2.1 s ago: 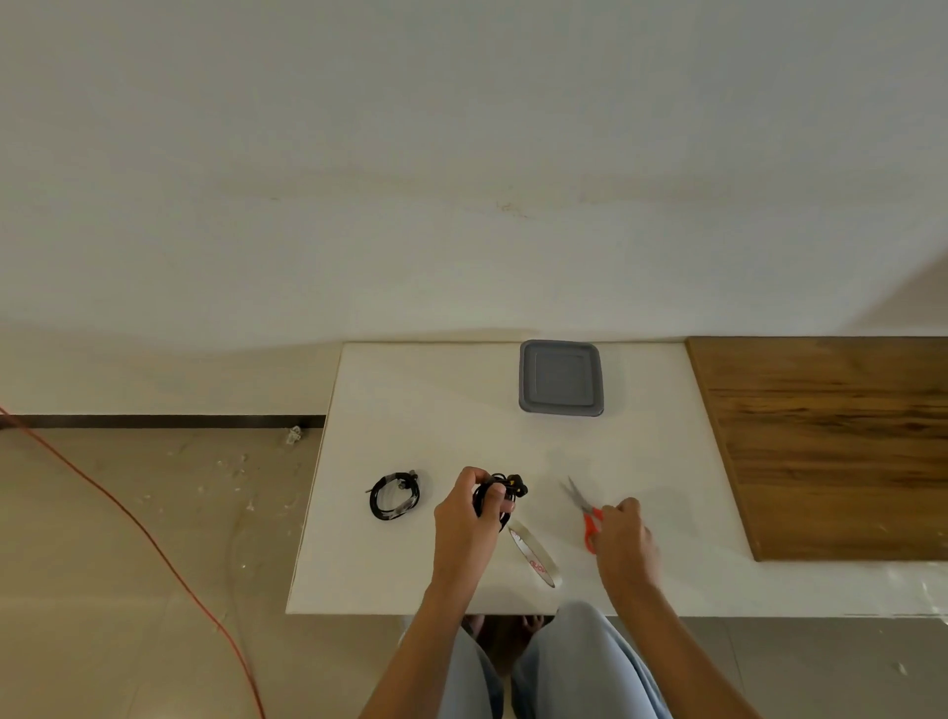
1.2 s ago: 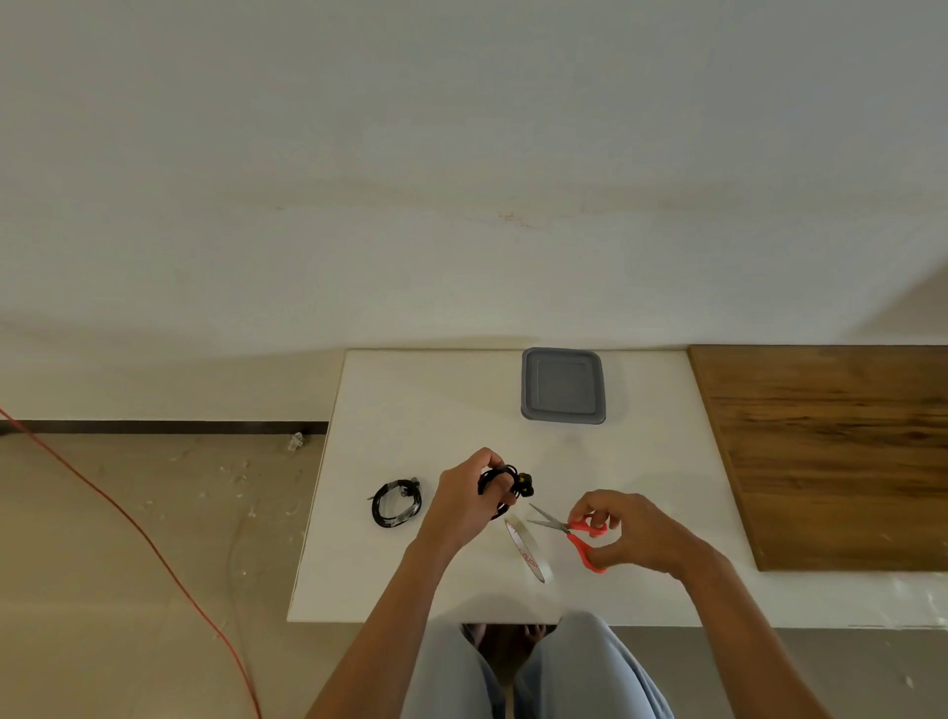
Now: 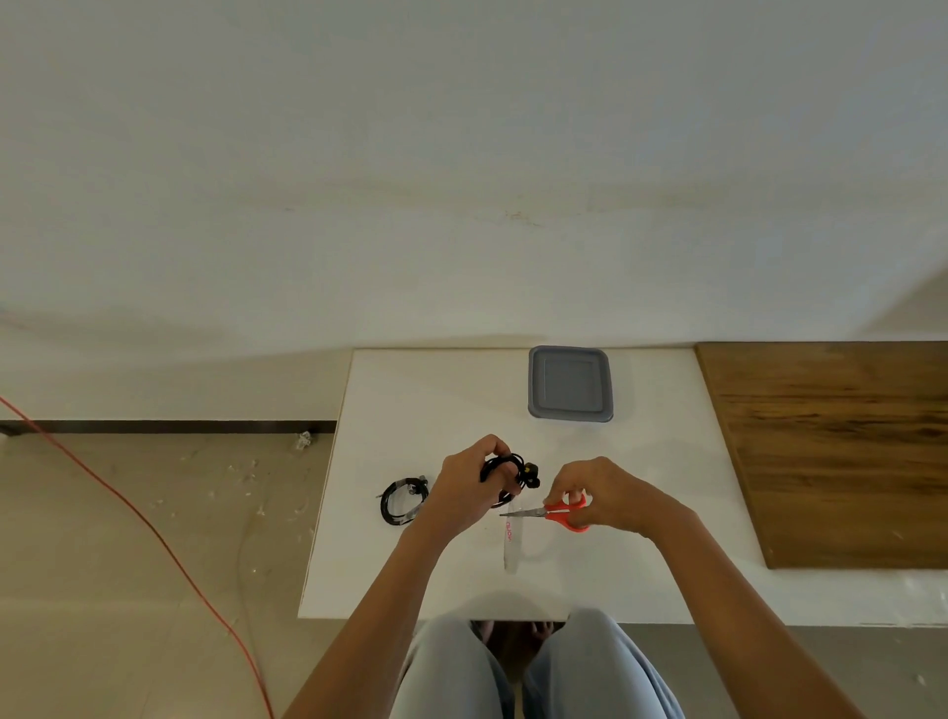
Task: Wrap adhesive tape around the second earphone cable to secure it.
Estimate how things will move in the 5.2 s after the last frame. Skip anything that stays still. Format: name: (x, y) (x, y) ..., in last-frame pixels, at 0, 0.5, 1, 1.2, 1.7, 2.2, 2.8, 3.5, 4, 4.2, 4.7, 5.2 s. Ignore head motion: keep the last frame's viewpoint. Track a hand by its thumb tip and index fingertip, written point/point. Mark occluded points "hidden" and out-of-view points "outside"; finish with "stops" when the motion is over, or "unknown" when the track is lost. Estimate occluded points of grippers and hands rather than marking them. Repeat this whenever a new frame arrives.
red-handled scissors: (550, 513) (581, 530) (621, 530) (634, 560) stops
roll of clear tape: (512, 544) (511, 500) stops
coiled black earphones: (507, 476) (489, 463) (493, 462) (497, 463) (523, 493) (530, 491) (543, 515) (549, 522) (532, 520) (534, 517) (526, 510) (512, 498)
left hand: (505, 465)/(507, 464) (484, 444)/(485, 450) (487, 436)/(489, 445) (492, 436)/(494, 446) (524, 458)/(529, 468) (523, 456)/(528, 456) (546, 490)/(556, 476) (529, 478)/(544, 490) (515, 462)/(522, 478) (517, 454)/(512, 465) (498, 443)/(512, 459) (490, 446)/(510, 457)
right hand: (561, 519)/(546, 504) (583, 566)/(576, 525) (629, 548)/(627, 561) (600, 482)/(590, 475) (550, 463)/(529, 457) (558, 459)/(519, 471) (539, 459)/(538, 476) (545, 427)/(538, 441) (529, 443)/(525, 449) (539, 434)/(526, 437) (519, 475)/(508, 442) (518, 505)/(495, 454)

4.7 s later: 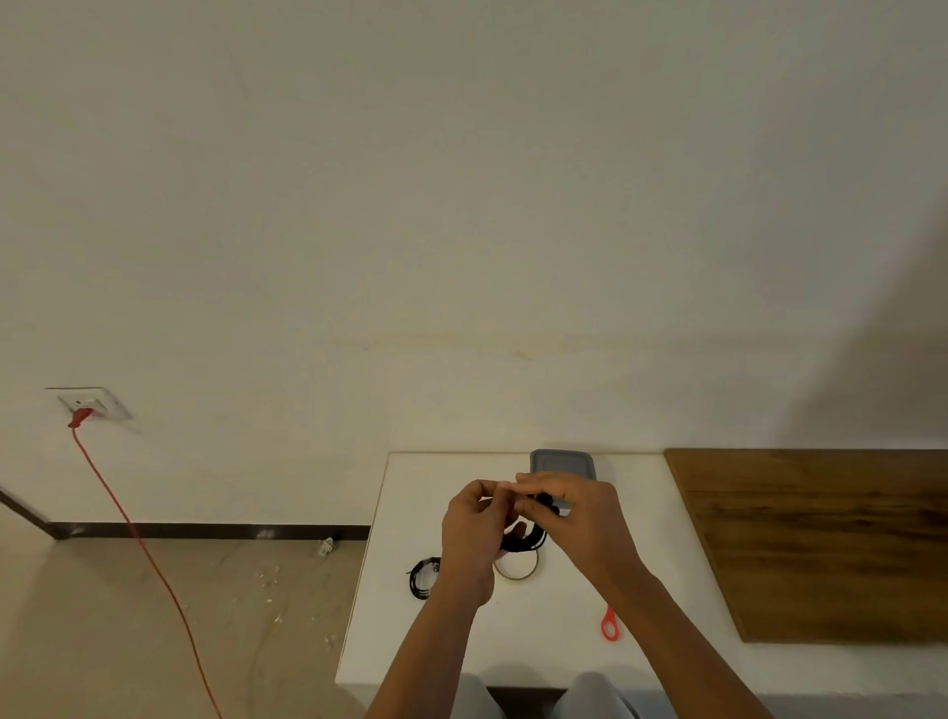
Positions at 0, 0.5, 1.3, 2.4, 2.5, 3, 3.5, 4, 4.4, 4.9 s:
coiled black earphones: (524, 526) (515, 519) (516, 521) (516, 532) (514, 533) (501, 536) (504, 540) (509, 545) (474, 580) (425, 553)
left hand: (506, 485)/(515, 496) (502, 488)/(514, 496) (509, 488)/(520, 494) (508, 510)/(515, 511) (506, 506)/(512, 508) (497, 502)/(510, 507) (498, 499)/(507, 514) (501, 525)/(504, 524) (462, 592)/(470, 587) (417, 570)/(418, 565)
right hand: (519, 501)/(512, 481) (519, 521)/(505, 491) (528, 485)/(535, 479) (525, 490)/(536, 466) (522, 489)/(534, 462) (522, 504)/(525, 467) (513, 497)/(507, 493) (519, 518)/(515, 525) (492, 573)/(491, 566) (446, 569)/(445, 562)

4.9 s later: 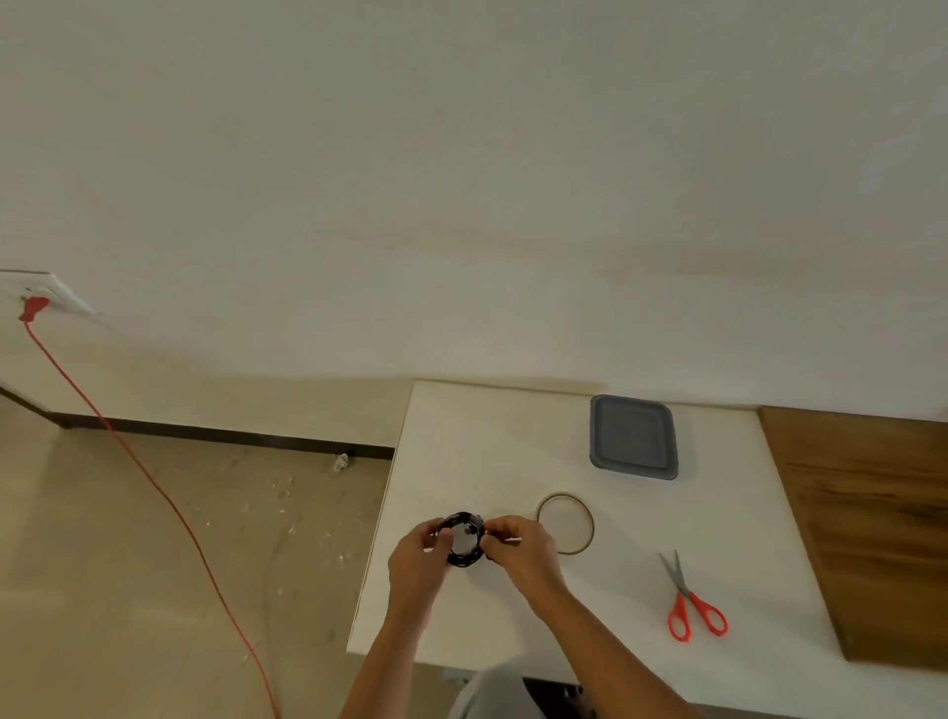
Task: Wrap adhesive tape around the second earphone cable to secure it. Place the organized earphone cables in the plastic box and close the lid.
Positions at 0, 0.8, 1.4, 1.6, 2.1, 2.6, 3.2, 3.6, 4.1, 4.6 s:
coiled black earphones: (464, 540) (474, 525) (474, 525) (474, 525) (474, 525) (474, 525) (474, 525) (468, 528) (469, 523) (571, 463)
gray square lid: (634, 437) (634, 437) (611, 471) (601, 489) (597, 490) (603, 446) (668, 466) stops
clear plastic box: hidden hidden (607, 484) (597, 501) (595, 500) (572, 486) (567, 471) stops
left hand: (447, 537)/(447, 528) (510, 534)/(501, 522) (547, 515)/(546, 500) (540, 531)/(553, 522) (542, 522)/(553, 511) (536, 504)/(544, 516) (499, 495)/(502, 486) (452, 530)/(431, 515) (452, 518)/(446, 510) (498, 544)/(479, 528)
right hand: (484, 541)/(482, 530) (620, 477)/(635, 450) (580, 545)/(588, 505) (563, 566)/(581, 535) (572, 554)/(576, 536) (596, 467)/(593, 475) (699, 503)/(724, 505) (480, 523)/(481, 525) (481, 525)/(484, 526) (588, 471)/(589, 481)

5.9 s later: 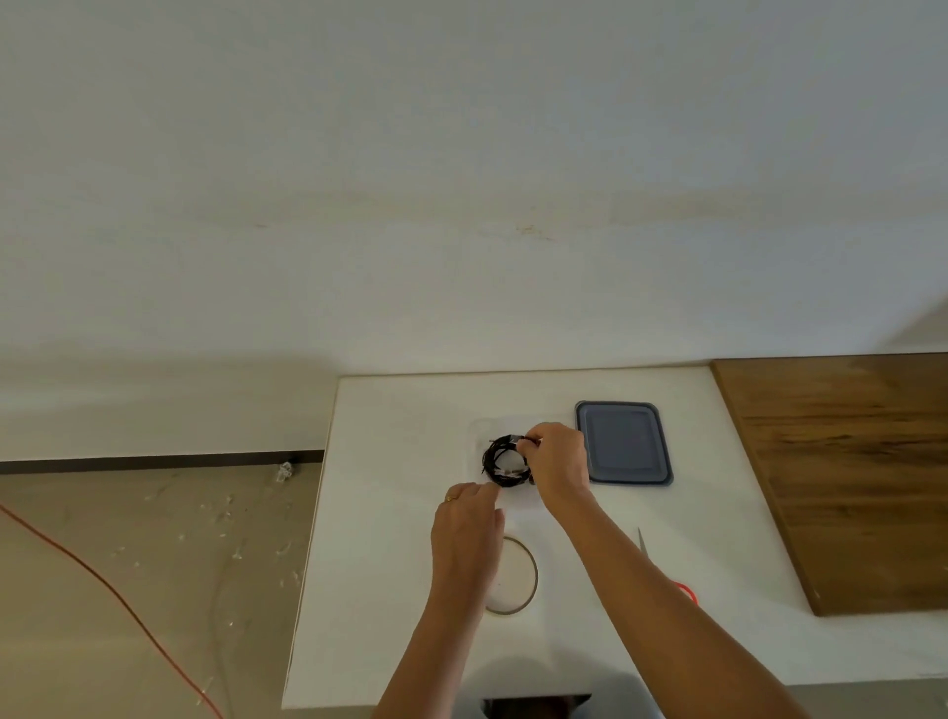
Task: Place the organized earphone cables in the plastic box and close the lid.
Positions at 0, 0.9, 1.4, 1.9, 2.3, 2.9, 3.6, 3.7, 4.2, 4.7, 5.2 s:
gray square lid: (624, 442) (620, 441) (601, 422) (530, 465) (526, 457) (522, 456) (522, 463) (521, 473) stops
clear plastic box: (515, 461) (515, 461) (515, 461) (525, 469) (525, 466) (522, 465) (522, 472) (521, 481) stops
left hand: (493, 538)/(499, 519) (487, 498)/(469, 459) (490, 497)/(473, 461) (481, 467)/(472, 460) (487, 464)/(469, 453) (478, 464)/(466, 459) (475, 481)/(472, 482) (476, 489)/(466, 485) (469, 444)/(467, 443) (469, 467)/(458, 472) (475, 502)/(471, 511)
right hand: (525, 440)/(527, 456) (623, 462)/(664, 462) (606, 443)/(610, 408) (483, 517)/(503, 454) (485, 499)/(498, 449) (483, 509)/(489, 462) (566, 463)/(564, 475) (560, 470)/(558, 480) (557, 434)/(553, 444) (562, 446)/(556, 464) (565, 486)/(566, 497)

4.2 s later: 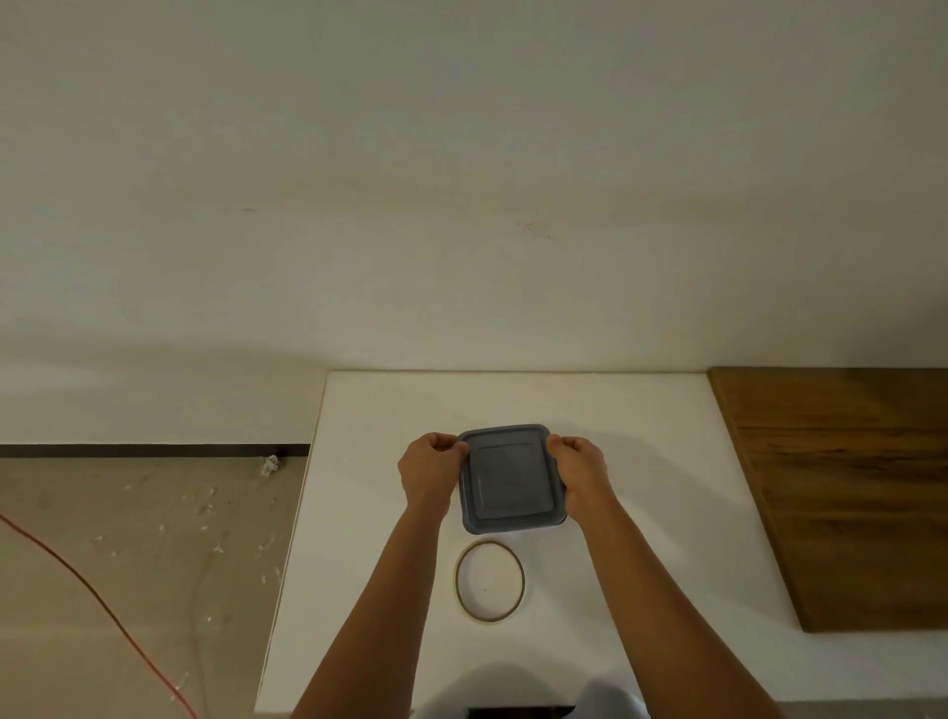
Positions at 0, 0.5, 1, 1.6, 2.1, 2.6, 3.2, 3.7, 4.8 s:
red-handled scissors: (656, 616) (656, 616) (656, 616) (656, 616) (656, 616) (656, 616) (699, 606) (733, 513) (698, 468)
roll of clear tape: (490, 580) (490, 580) (490, 580) (490, 580) (490, 581) (587, 476) (576, 444) stops
gray square lid: (511, 479) (510, 479) (508, 482) (489, 439) stops
clear plastic box: (511, 488) (510, 488) (507, 491) (489, 450) stops
left hand: (460, 446)/(458, 444) (459, 468)/(447, 473) (463, 505)/(459, 514) (446, 458)/(438, 461) (453, 503)/(425, 496) (484, 557)/(473, 549) (507, 570)/(503, 561) (507, 571)/(510, 568) (510, 557)/(514, 564)
right hand: (550, 438)/(545, 448) (555, 450)/(549, 469) (556, 491)/(557, 502) (531, 448)/(538, 461) (504, 579)/(526, 556) (606, 495)/(611, 510) (606, 601)/(660, 575) (624, 521)/(661, 516) (625, 473)/(656, 473)

